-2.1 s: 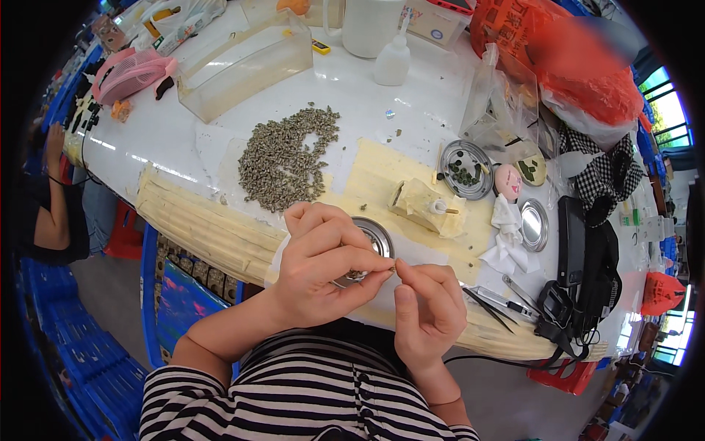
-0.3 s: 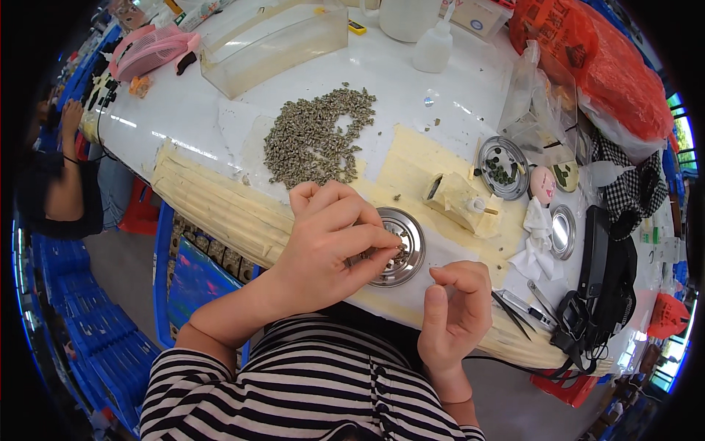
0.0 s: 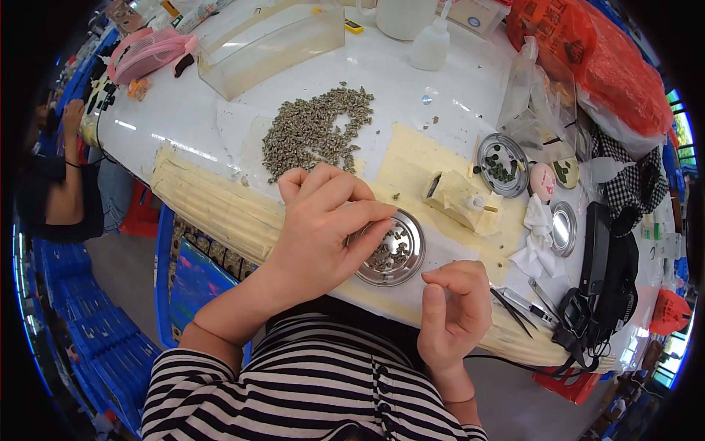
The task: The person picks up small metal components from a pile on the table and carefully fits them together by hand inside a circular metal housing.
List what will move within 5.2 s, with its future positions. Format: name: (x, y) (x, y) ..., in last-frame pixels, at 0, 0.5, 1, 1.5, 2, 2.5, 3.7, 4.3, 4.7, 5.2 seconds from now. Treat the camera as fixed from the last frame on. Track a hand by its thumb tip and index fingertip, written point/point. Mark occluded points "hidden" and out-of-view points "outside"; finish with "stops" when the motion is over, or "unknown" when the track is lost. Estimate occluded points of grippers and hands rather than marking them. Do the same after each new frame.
small metal component: hidden hidden (355, 193) (402, 228) (416, 268) (419, 272) (417, 276) (419, 250) (412, 243) (419, 246)
thin glue needle with tan handle: (489, 208) (489, 208) (489, 208) (489, 208) (489, 208) (489, 208) (489, 208) (489, 208) (489, 207) (475, 259)
left hand: (377, 226)/(386, 212) (322, 181)/(321, 170) (346, 198)/(342, 190) (386, 222)/(399, 215) (401, 276)/(414, 257) (405, 280)/(419, 261) (401, 284)/(411, 270) (405, 252)/(414, 240) (399, 244)/(406, 231) (407, 248)/(412, 234)
right hand: (422, 283)/(427, 277) (423, 286)/(428, 279) (423, 285)/(428, 279) (418, 285)/(427, 278) (410, 270)/(422, 264) (414, 275)/(420, 271) (420, 274)/(417, 276) (489, 246)/(499, 232) (486, 218)/(501, 209) (474, 255)/(481, 249)

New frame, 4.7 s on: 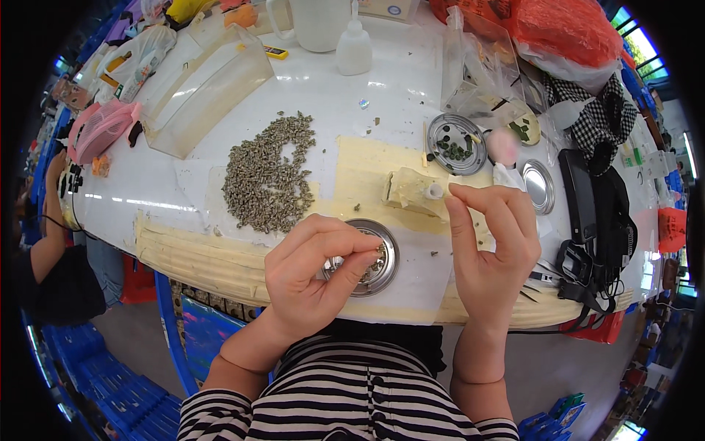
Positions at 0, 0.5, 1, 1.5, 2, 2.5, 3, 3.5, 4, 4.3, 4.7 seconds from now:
thin glue needle with tan handle: (447, 193) (443, 249) (440, 246) (439, 246) (442, 244) (471, 193) (448, 185) stops
right hand: (450, 204)/(462, 191) (444, 245)/(450, 237) (439, 242)/(448, 237) (436, 240)/(447, 237) (442, 237)/(451, 236) (475, 191)/(484, 193) (390, 259)/(391, 248) (397, 269)/(399, 251) (388, 267)/(397, 253) (393, 270)/(401, 246) (389, 269)/(387, 246)

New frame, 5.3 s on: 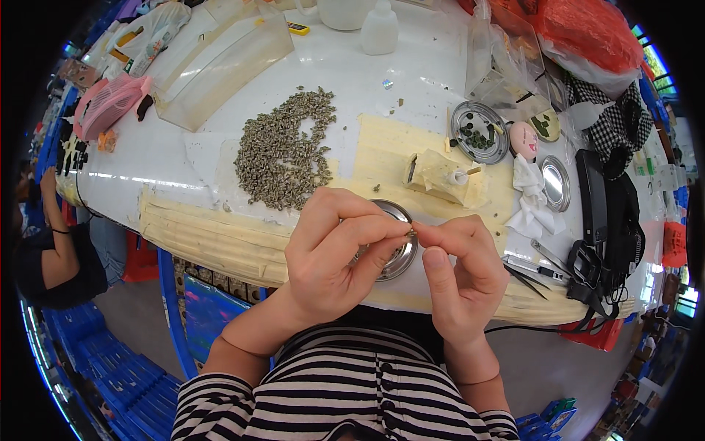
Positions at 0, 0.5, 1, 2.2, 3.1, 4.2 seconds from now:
small metal component: (412, 233) (411, 231) (410, 234) hidden (406, 230) (412, 253)
thin glue needle with tan handle: (474, 171) (474, 171) (474, 171) (482, 226) (459, 228) (472, 180)
right hand: (416, 252)/(418, 227) (415, 252)/(421, 224) (411, 250)/(416, 224) (479, 220)/(489, 219) (455, 221)/(464, 224) (409, 255)/(415, 240)

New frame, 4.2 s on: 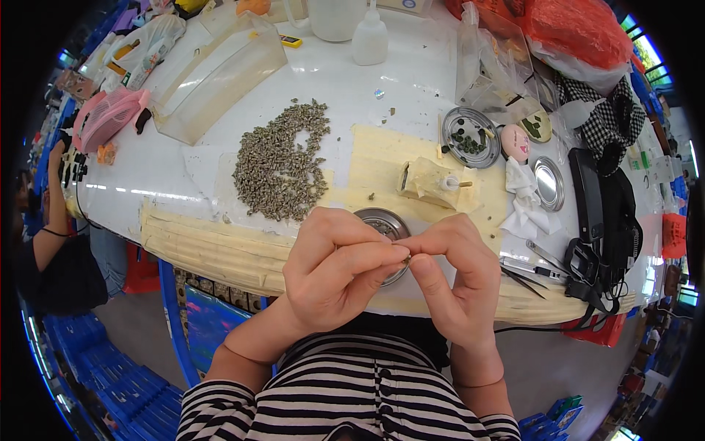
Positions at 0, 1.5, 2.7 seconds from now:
right hand: (405, 261)/(410, 246) (397, 262)/(408, 247) (415, 250)/(414, 251)

